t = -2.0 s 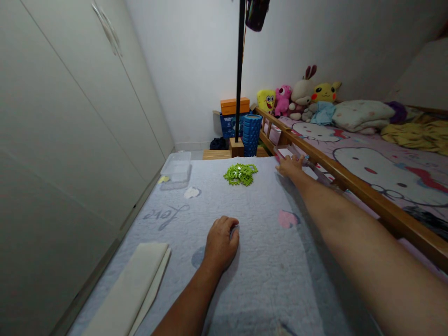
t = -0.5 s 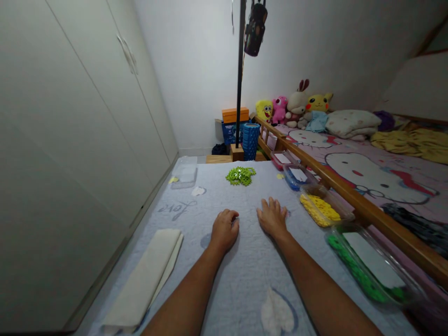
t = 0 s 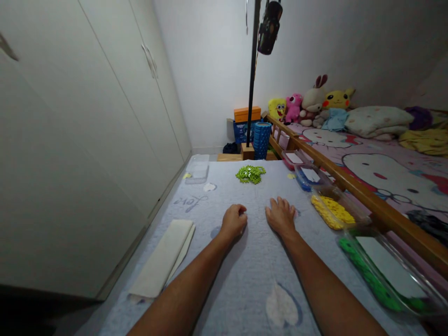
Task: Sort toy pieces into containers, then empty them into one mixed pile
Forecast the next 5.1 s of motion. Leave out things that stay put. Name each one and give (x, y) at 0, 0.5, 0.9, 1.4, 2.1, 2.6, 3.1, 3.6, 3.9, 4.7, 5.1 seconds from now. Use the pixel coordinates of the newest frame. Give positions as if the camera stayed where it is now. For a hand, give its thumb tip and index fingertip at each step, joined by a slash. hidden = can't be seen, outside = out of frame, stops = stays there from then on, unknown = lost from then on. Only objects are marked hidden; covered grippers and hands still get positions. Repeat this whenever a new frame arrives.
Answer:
clear plastic container: (197, 171) (197, 171) (199, 166) (200, 169) (232, 205) (235, 203) (239, 206) (241, 208) (240, 209) (247, 204) (244, 207)
clear plastic lid: (197, 165) (197, 165) (199, 162) (200, 165) (231, 199) (235, 197) (238, 198) (239, 196) (239, 194) (207, 196) (207, 201)
left hand: (243, 216)/(246, 212) (217, 184)/(214, 181) (204, 171)/(200, 169) (208, 175)/(204, 172) (246, 232)/(247, 220) (232, 213)/(224, 201) (235, 217)/(224, 201) (230, 217)/(224, 204) (225, 214)/(222, 205) (199, 207)/(198, 198) (208, 213)/(216, 204)
right hand: (269, 208)/(271, 201) (264, 208)/(260, 202) (265, 209)/(260, 204) (265, 209)/(260, 203) (258, 204)/(254, 200) (250, 208)/(250, 202) (252, 207)/(251, 200) (256, 204)/(253, 199) (255, 207)/(254, 199) (263, 207)/(260, 200) (261, 209)/(258, 201)

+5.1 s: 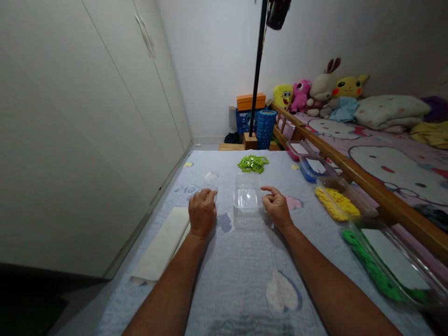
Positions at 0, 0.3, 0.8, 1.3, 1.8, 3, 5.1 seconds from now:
clear plastic container: (247, 196) (247, 196) (247, 197) (237, 195) stops
left hand: (209, 202)/(217, 193) (221, 205)/(226, 200) (219, 206)/(226, 203) (217, 203)/(222, 200) (230, 200)/(226, 189) (224, 205)/(227, 207) (225, 204)/(227, 205)
right hand: (264, 199)/(260, 191) (264, 200)/(261, 191) (264, 200)/(260, 191) (262, 202)/(258, 192) (267, 188)/(264, 185) (243, 170)/(244, 162) unknown

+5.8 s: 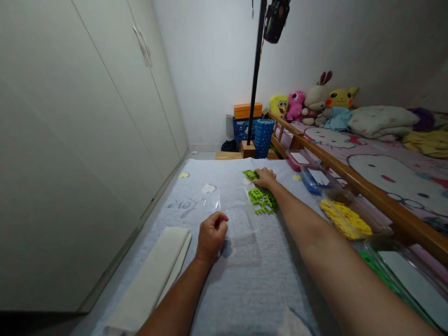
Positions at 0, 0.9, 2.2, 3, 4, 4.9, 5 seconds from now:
clear plastic container: (238, 219) (238, 219) (243, 228) (244, 229) (245, 233) stops
pile of lime green toy pieces: (262, 195) (261, 198) (275, 204) stops
lime green toy piece: hidden hidden hidden (285, 209) (246, 241) stops
lime green toy piece: hidden hidden hidden hidden hidden (263, 214) (252, 220)
left hand: (224, 224)/(227, 224) (224, 224)/(227, 224) (228, 224)/(228, 214) (229, 221)/(226, 208) (230, 227)/(228, 213) (229, 223)/(224, 210) (229, 224)/(225, 210)
right hand: (254, 182)/(255, 173) (250, 185)/(247, 180) (282, 207)/(280, 196) (283, 209)/(282, 209) (261, 219)/(261, 219) (263, 221)/(259, 211) (256, 232)/(251, 220)

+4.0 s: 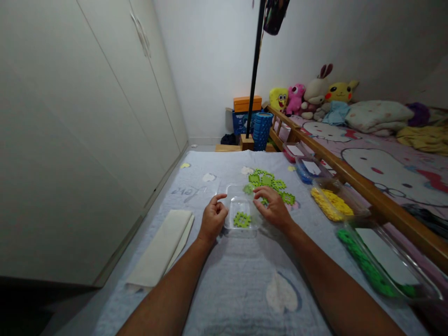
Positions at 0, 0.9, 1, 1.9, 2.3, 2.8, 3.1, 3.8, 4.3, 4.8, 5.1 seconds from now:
lime green toy piece: hidden (258, 198) (247, 203) (241, 219) (241, 219) (241, 219) (241, 219) (241, 219) hidden hidden hidden
lime green toy piece: hidden hidden hidden (261, 200) (261, 200) (261, 201) (262, 196) (247, 208) (242, 219) stops
right hand: (256, 202)/(255, 202) (257, 204)/(254, 196) (251, 212)/(247, 203) (269, 195)/(265, 192) (263, 205)/(260, 195) (266, 204)/(260, 202) (265, 199)/(261, 197) (250, 214)/(247, 212) (272, 192)/(269, 193) (265, 202)/(267, 199) (266, 200)/(265, 200)

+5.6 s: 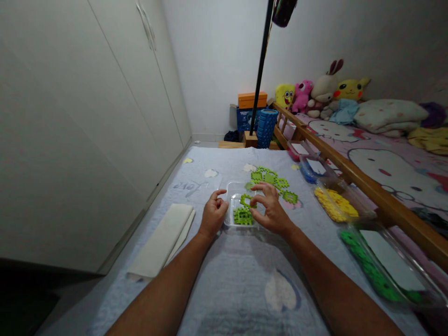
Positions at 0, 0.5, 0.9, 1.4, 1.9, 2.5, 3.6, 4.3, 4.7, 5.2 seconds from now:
lime green toy piece: (247, 202) (243, 215) stops
lime green toy ring: hidden hidden (276, 192) (272, 191) (246, 195) (242, 201) (242, 201) hidden hidden hidden
lime green square toy piece: (290, 197) (290, 197) (290, 197) (290, 197) (290, 197) hidden (261, 192) (239, 199) stops
right hand: (253, 208)/(252, 207) (254, 205)/(254, 206) (276, 196)/(275, 192) (270, 194)/(269, 193) (250, 201)/(248, 200) (272, 188)/(270, 186) (261, 199)/(260, 192) (262, 184)/(259, 181) (257, 193)/(254, 179) (259, 193)/(257, 188)

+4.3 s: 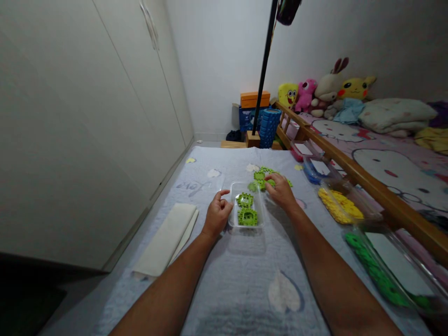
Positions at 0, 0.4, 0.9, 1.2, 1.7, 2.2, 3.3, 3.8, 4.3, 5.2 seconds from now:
lime green toy gear: (253, 187) (253, 187) (255, 187) (254, 188) (256, 191) (247, 193) (243, 199) hidden hidden hidden
lime green square toy piece: hidden hidden hidden hidden hidden hidden (267, 181) (246, 194) (244, 198) (244, 198)
right hand: (265, 185)/(262, 181) (259, 193)/(256, 179) (261, 193)/(259, 188) (262, 196)/(256, 181) (261, 190)/(265, 177) (243, 196)/(246, 188) (261, 186)/(261, 177) (248, 199)/(247, 188) (276, 184)/(275, 179) (267, 199)/(266, 189)

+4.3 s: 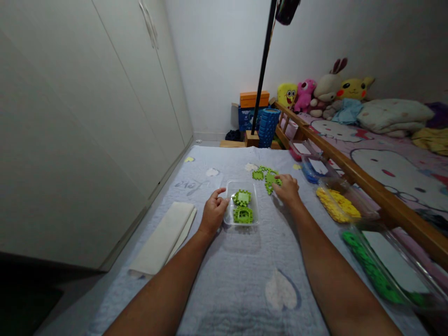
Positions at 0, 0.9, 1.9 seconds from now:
lime green toy piece: (270, 187) (268, 191) (243, 205)
right hand: (274, 183)/(273, 178) (266, 198)/(264, 188) (262, 185)/(259, 179)

